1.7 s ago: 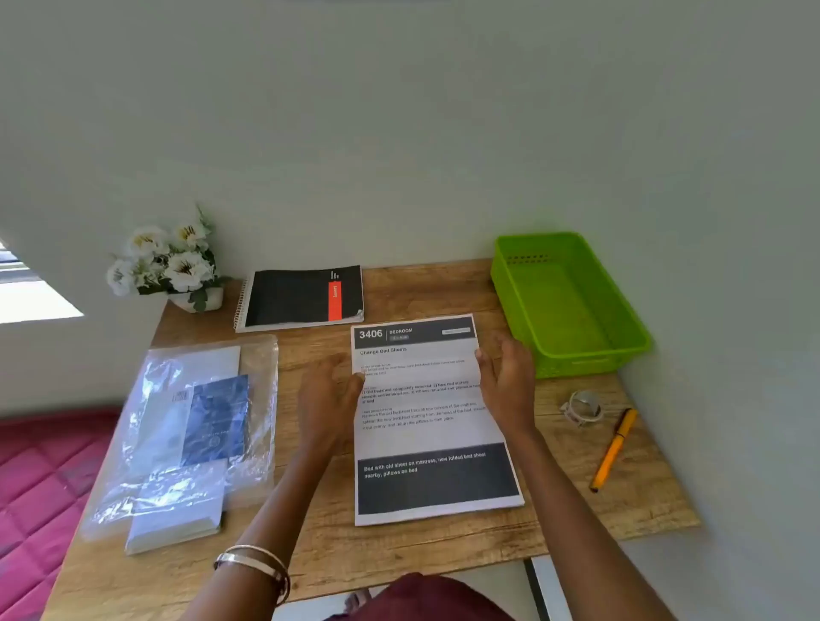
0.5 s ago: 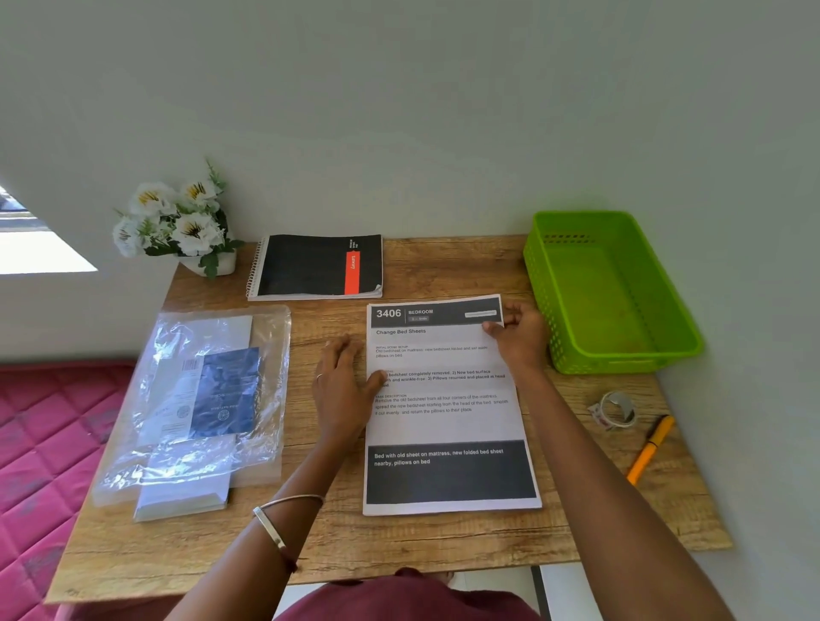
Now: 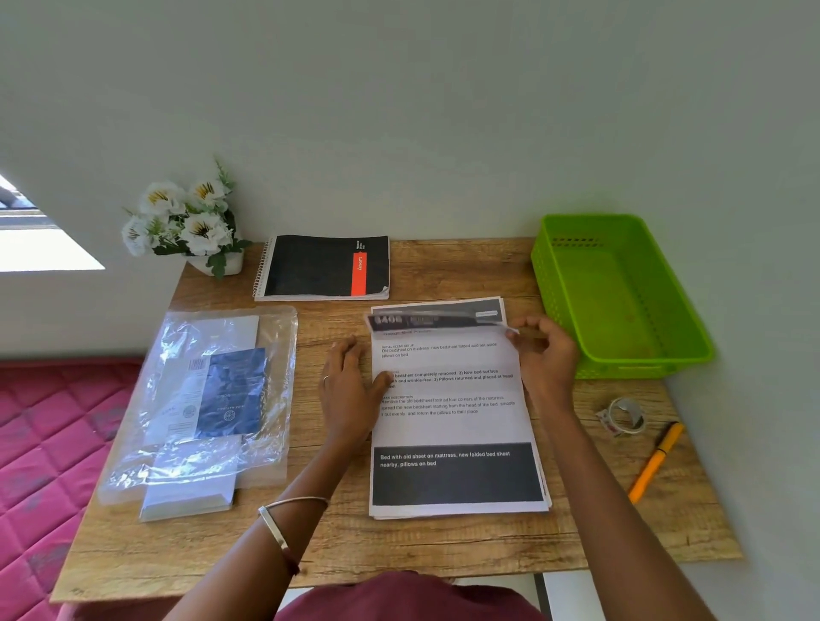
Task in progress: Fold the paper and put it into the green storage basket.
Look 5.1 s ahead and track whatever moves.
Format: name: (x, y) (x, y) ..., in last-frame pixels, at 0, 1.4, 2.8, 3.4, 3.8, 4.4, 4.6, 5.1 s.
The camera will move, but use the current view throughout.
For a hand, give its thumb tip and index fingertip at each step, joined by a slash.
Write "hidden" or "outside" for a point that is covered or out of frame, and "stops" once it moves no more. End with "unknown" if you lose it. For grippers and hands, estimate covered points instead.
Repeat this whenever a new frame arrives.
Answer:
printed sheet numbered 3406: (452, 407) (438, 427) (443, 406) (442, 388) (441, 367) (430, 369) (431, 367) (443, 365)
left hand: (389, 372)/(366, 343) (398, 404)/(393, 368) (392, 442)/(409, 404) (385, 436)/(396, 401) (383, 380)/(376, 354) (388, 389)/(417, 354) (396, 392)/(416, 356) (396, 393)/(396, 365)
right hand: (511, 336)/(511, 324) (441, 468)/(440, 414) (484, 456)/(487, 425) (492, 425)/(495, 424) (503, 376)/(511, 361) (441, 384)/(440, 353) (441, 388)/(448, 346) (496, 370)/(492, 364)

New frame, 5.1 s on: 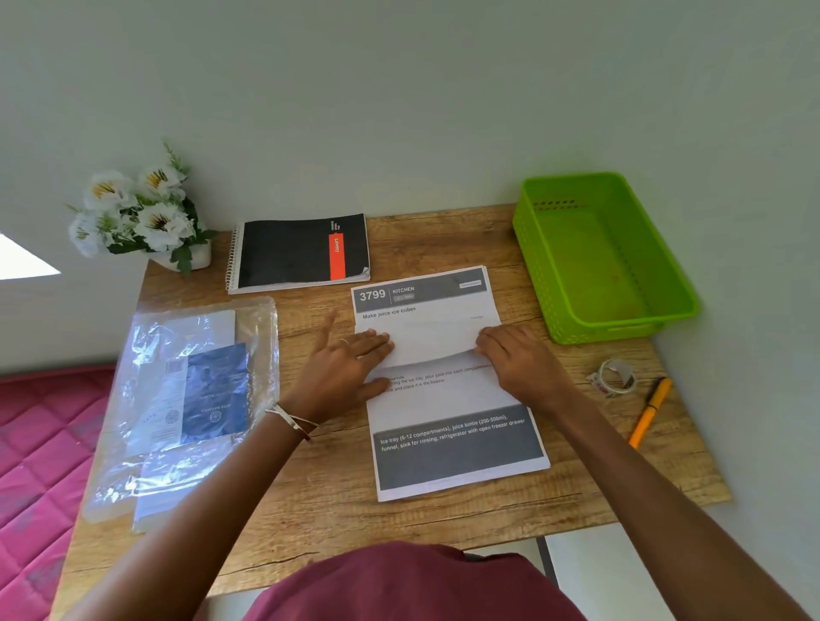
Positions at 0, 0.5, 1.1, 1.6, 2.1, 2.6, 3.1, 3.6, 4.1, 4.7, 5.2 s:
printed sheet numbered 3406: (432, 343) (423, 359) (409, 370) (432, 366) (424, 373) (363, 398) stops
white envelope: (190, 412) (190, 412) (190, 412) (190, 412) (190, 412) (190, 412) (190, 412) (182, 449) (124, 473) (227, 421) (337, 417)
left hand: (386, 377)/(384, 348) (369, 357)/(348, 323) (384, 387)/(374, 367) (384, 387)/(376, 367) (344, 414)/(343, 384) (168, 495)/(181, 476) (137, 504)/(153, 489) (116, 510)/(146, 466) (155, 514)/(152, 461) (77, 450)/(99, 417) (277, 434)/(293, 417)
right hand: (486, 343)/(482, 338) (483, 336)/(495, 308) (415, 383)/(411, 356) (466, 370)/(474, 336) (459, 377)/(470, 346) (262, 487)/(264, 468) (213, 507)/(215, 493) (208, 491)/(214, 483) (137, 507)/(142, 502) (268, 398)/(253, 374) (388, 388)/(402, 361)

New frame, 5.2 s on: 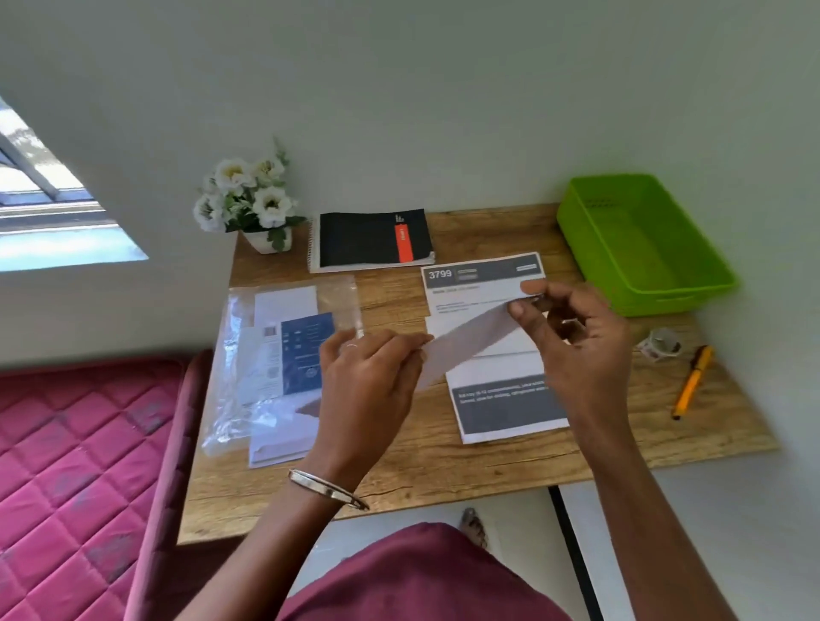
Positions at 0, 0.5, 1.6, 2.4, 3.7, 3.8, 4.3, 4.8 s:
printed sheet numbered 3406: (502, 342) (502, 342) (502, 342) (502, 342) (516, 324) (517, 323) (544, 286) (542, 307)
white envelope: (448, 350) (458, 360) (472, 375) (459, 361) (402, 345) (401, 345) (397, 342) (388, 339)
left hand: (416, 349)/(426, 337) (446, 315)/(462, 305) (460, 329)/(468, 319) (490, 390)/(481, 296) (428, 373)/(405, 306) (429, 374)/(406, 305) (425, 371)/(398, 300) (419, 363)/(388, 294)
right hand: (517, 303)/(526, 284) (568, 319)/(571, 302) (543, 347)/(532, 334) (520, 322)/(541, 266) (538, 316)/(552, 305) (542, 309)/(551, 307) (605, 301)/(606, 284) (604, 312)/(605, 298)

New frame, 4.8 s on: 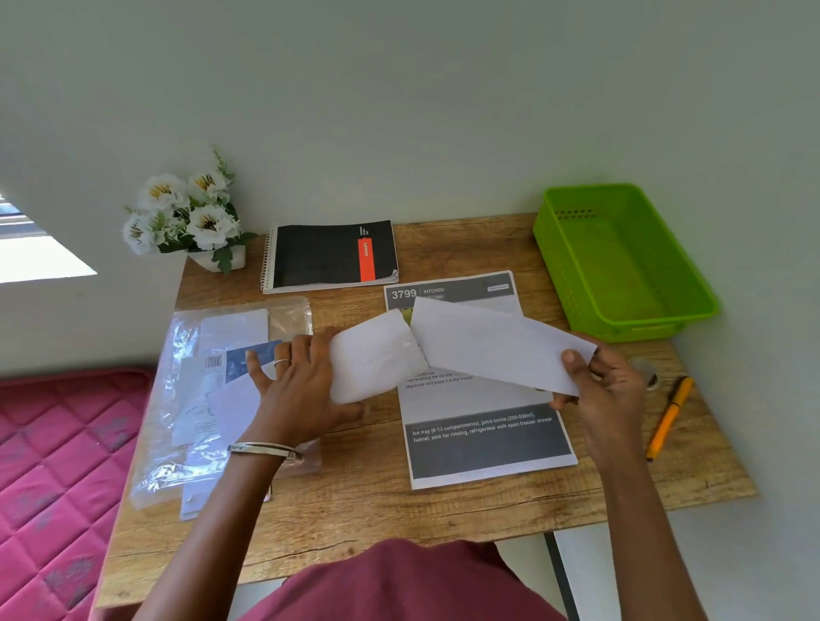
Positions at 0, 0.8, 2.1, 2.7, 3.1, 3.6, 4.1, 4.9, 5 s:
printed sheet numbered 3406: (500, 346) (482, 357) hidden hidden hidden hidden hidden hidden hidden
white envelope: (340, 371) (378, 386) (386, 397) (406, 348) (379, 284) (444, 340) (462, 362) (455, 383) (455, 389)
left hand: (367, 403)/(335, 326) (408, 424)/(381, 339) (418, 439)/(399, 339) (399, 354)/(398, 339) (360, 281)/(320, 241) (329, 309)/(323, 296) (357, 329)/(338, 313) (366, 377)/(364, 380) (372, 388)/(360, 370)
right hand: (568, 351)/(569, 337) (497, 344)/(506, 341) (470, 384)/(483, 357) (505, 349)/(499, 313) (459, 372)/(462, 335) (518, 369)/(527, 340) (546, 367)/(541, 333) (538, 380)/(555, 357) (539, 382)/(550, 364)

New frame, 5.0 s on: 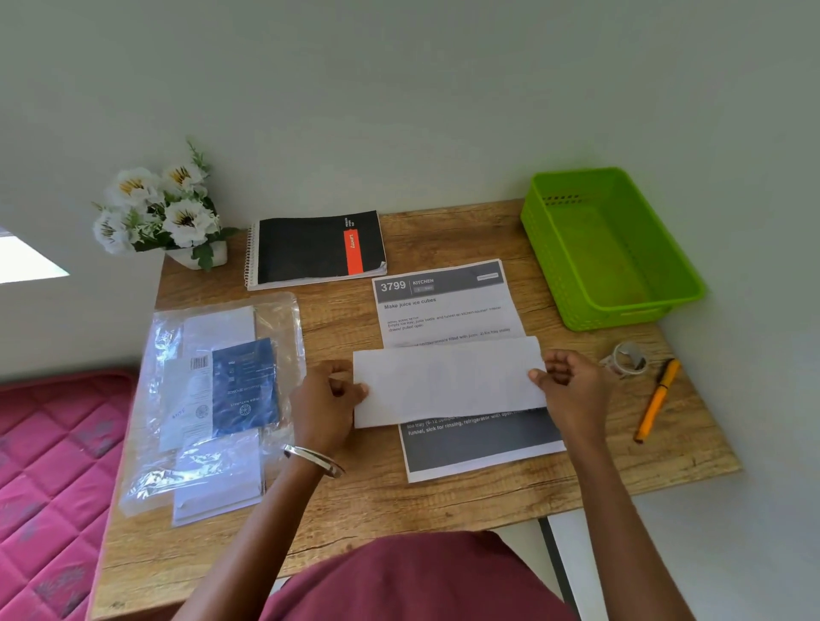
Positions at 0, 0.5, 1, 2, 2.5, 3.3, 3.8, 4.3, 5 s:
white envelope: (448, 380) (452, 383) (429, 387) (439, 385) stops
roll of patterned tape: (628, 359) (628, 359) (631, 357) (612, 374) (634, 367) stops
piece of patterned tape: hidden hidden hidden (592, 376) (562, 367) (537, 362) (522, 349) stops
left hand: (364, 383)/(352, 365) (376, 388)/(378, 359) (508, 374)/(510, 358) (576, 366)/(579, 366) (549, 357)/(555, 361) (504, 346)/(506, 338) (510, 347)/(512, 340) (520, 345)/(512, 342) (519, 348)/(509, 346)
right hand: (532, 370)/(542, 352) (534, 367)/(537, 358) (635, 384)/(632, 367) (616, 388)/(620, 380) (628, 387)/(635, 371) (535, 366)/(544, 357) (523, 348)/(527, 343) (522, 342)/(520, 338) (536, 366)/(535, 355)

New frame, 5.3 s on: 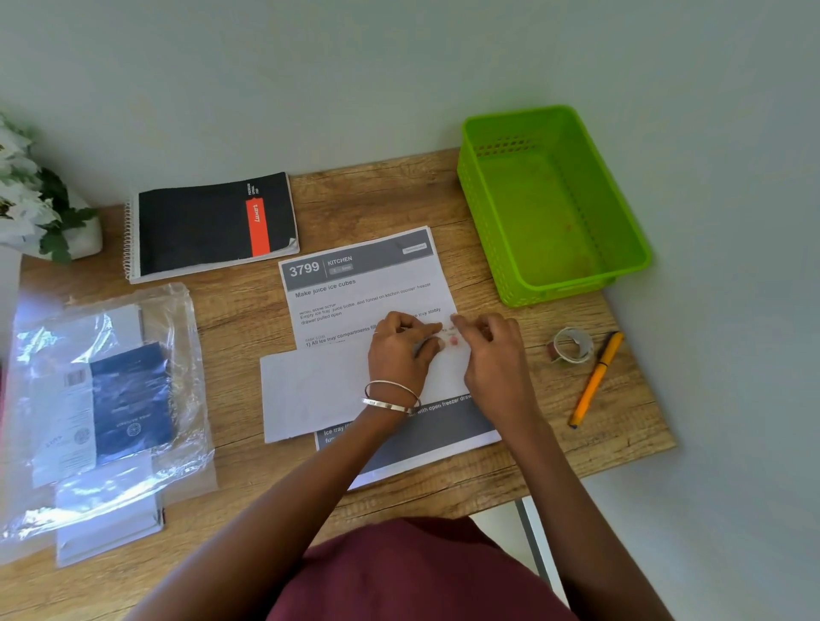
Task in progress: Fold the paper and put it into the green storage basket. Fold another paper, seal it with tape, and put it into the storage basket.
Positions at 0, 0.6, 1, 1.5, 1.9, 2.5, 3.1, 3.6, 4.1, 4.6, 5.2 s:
printed sheet numbered 3799: (366, 325) (366, 325) (366, 325) (366, 325) (366, 325) (366, 325) (366, 325) (390, 359) (381, 357) (381, 348) (377, 361)
white envelope: (363, 382) (363, 382) (378, 376) (371, 358) (445, 276) (572, 238) (561, 234) stops
piece of patterned tape: (450, 338) (450, 335) (451, 338) (462, 323) (566, 289) (632, 263) (623, 264) (612, 263) stops
left hand: (436, 341)/(433, 327) (428, 342)/(429, 325) (303, 385)/(279, 362) (257, 359)/(258, 362) (275, 254)/(281, 243) (454, 266)/(463, 250) (461, 290)/(471, 279) (339, 335)/(332, 317) (309, 367)/(294, 348) (289, 337)/(273, 319) (283, 317)/(277, 301)
right hand: (480, 356)/(460, 320) (478, 371)/(451, 340) (456, 365)/(481, 339) (468, 350)/(472, 348) (552, 325)/(563, 304) (608, 278)/(615, 273) (610, 268)/(600, 298) (459, 328)/(466, 340) (428, 347)/(447, 342) (446, 340)/(451, 325) (429, 289)/(436, 262)

